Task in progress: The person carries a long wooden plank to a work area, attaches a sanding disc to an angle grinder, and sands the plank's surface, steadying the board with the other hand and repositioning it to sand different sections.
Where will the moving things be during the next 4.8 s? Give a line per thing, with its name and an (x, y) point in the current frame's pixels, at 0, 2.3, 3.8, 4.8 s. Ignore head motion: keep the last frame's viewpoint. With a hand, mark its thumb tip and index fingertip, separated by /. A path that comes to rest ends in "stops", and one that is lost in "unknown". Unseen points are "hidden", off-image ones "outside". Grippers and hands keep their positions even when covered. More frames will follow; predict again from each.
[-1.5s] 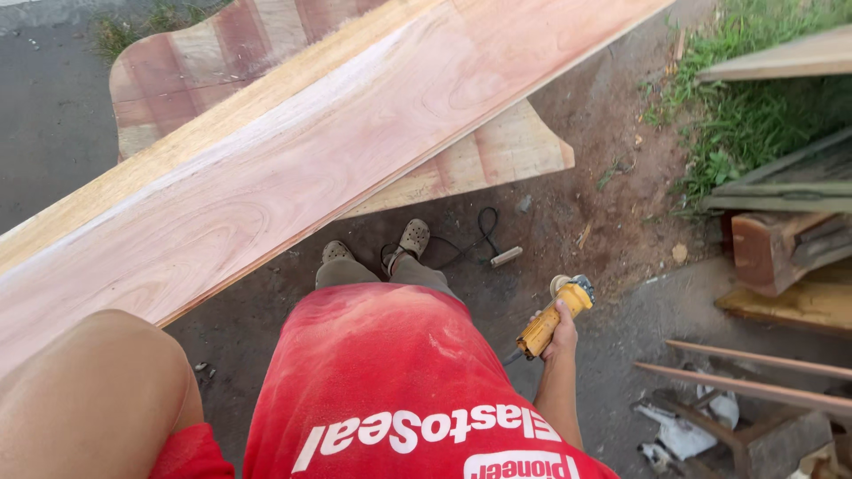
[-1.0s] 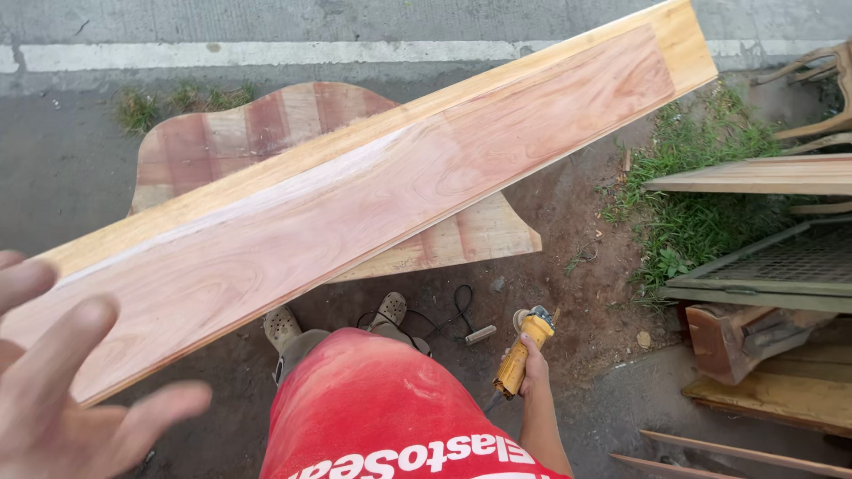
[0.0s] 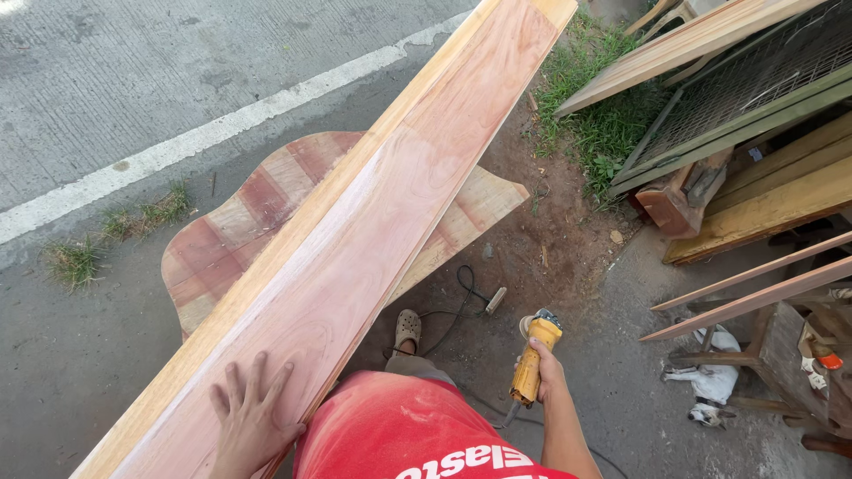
yellow angle grinder: (534, 357) (523, 267) (480, 204) (414, 229)
long pinkish wooden plank: (300, 326) (164, 407) hidden (281, 324)
left hand: (303, 432)/(289, 362) (124, 361)/(104, 394) unknown
right hand: (529, 330)/(522, 341) (507, 262)/(499, 265) (483, 223)/(466, 215) (417, 248)/(410, 247)

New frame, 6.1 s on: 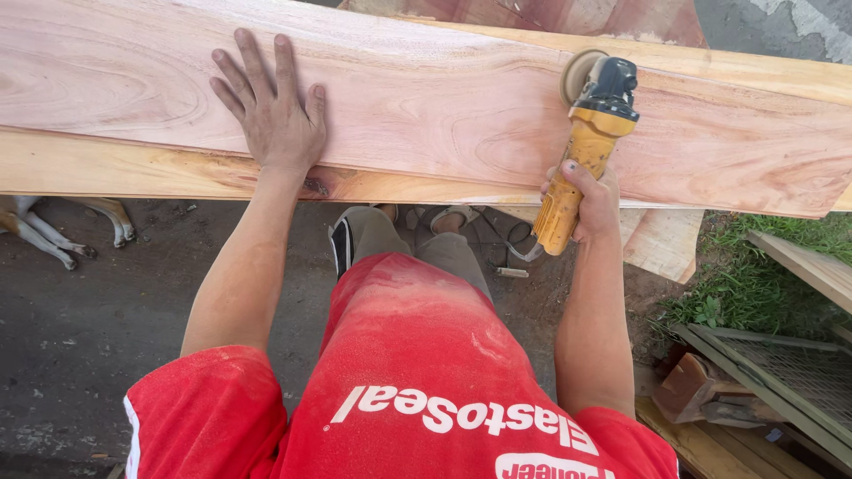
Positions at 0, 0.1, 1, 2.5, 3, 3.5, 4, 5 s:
yellow angle grinder: (586, 149) (586, 149) (633, 145) (717, 171) (831, 183) (844, 188) (845, 204) (834, 186)
left hand: (319, 87)/(279, 35) (314, 84)/(276, 34) (310, 78)/(246, 33) (546, 98)/(507, 34) (538, 97)/(497, 34) (537, 95)/(497, 31) (546, 100)/(502, 36) (543, 101)/(500, 36)
right hand: (567, 165)/(565, 159) (565, 158)/(561, 154) (618, 150)/(610, 149) (714, 179)/(704, 170) (823, 181)/(801, 181) (845, 178)/(821, 179) (841, 194)/(825, 191) (831, 180)/(807, 181)

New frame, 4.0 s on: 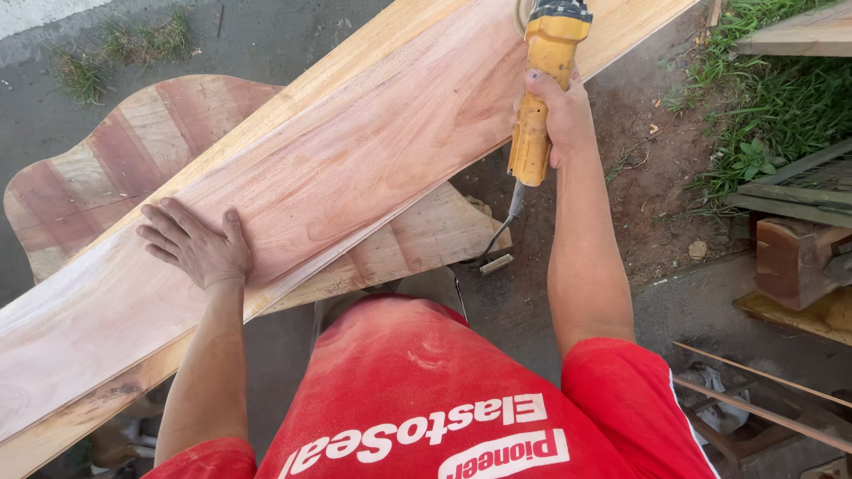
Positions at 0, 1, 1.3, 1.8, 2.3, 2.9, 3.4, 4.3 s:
yellow angle grinder: (546, 80) (523, 72) (500, 80) (425, 156) (510, 106) (396, 152) (324, 187) (437, 130)
left hand: (233, 208)/(159, 201) (232, 211)/(157, 202) (231, 211)/(156, 202) (232, 210)/(158, 202) (236, 209)/(166, 201) (237, 204)/(173, 194) (218, 220)/(166, 205) (217, 225)/(167, 211)
right hand: (525, 79)/(523, 81) (506, 75)/(502, 84) (488, 84)/(489, 84) (419, 172)/(420, 161) (491, 119)/(490, 120) (388, 173)/(394, 163) (322, 202)/(330, 192) (431, 143)/(433, 142)

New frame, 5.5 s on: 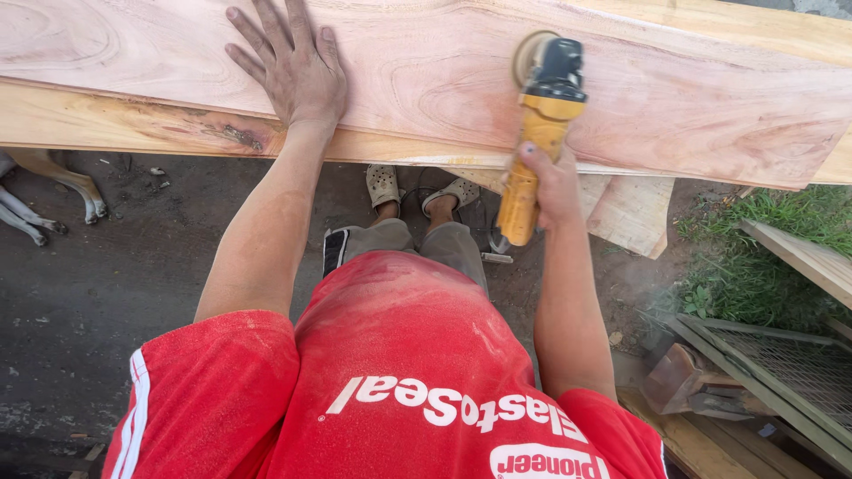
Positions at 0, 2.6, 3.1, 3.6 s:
yellow angle grinder: (541, 133) (404, 174) (463, 179) (454, 183)
right hand: (526, 147)/(524, 143) (402, 207)/(410, 190) (446, 201)/(450, 193) (440, 208)/(444, 197)

